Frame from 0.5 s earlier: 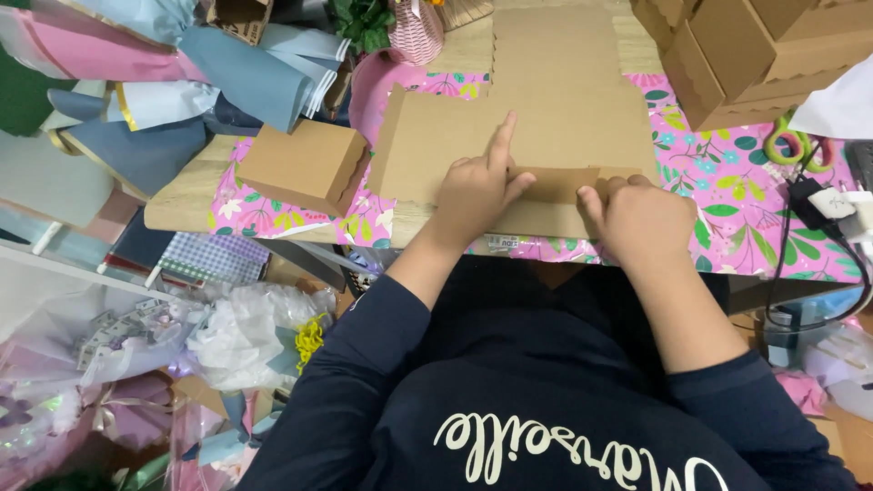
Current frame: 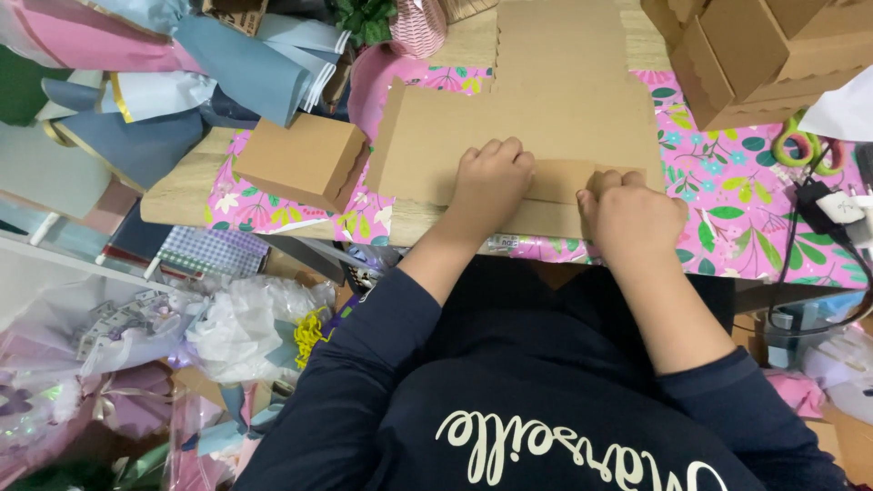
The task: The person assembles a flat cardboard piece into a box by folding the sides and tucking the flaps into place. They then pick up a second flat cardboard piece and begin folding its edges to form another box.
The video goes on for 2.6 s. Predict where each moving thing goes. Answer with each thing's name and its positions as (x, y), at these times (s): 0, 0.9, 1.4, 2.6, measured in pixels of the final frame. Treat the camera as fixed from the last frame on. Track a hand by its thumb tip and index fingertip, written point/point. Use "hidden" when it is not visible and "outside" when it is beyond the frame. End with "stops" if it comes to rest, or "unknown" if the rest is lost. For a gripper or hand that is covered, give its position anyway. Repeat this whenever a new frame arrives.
left hand: (527, 168)/(518, 172) (545, 226)/(557, 186) (552, 249)/(558, 192) (547, 261)/(529, 202)
right hand: (586, 198)/(614, 189) (538, 247)/(577, 197) (540, 257)/(573, 198) (537, 266)/(542, 204)

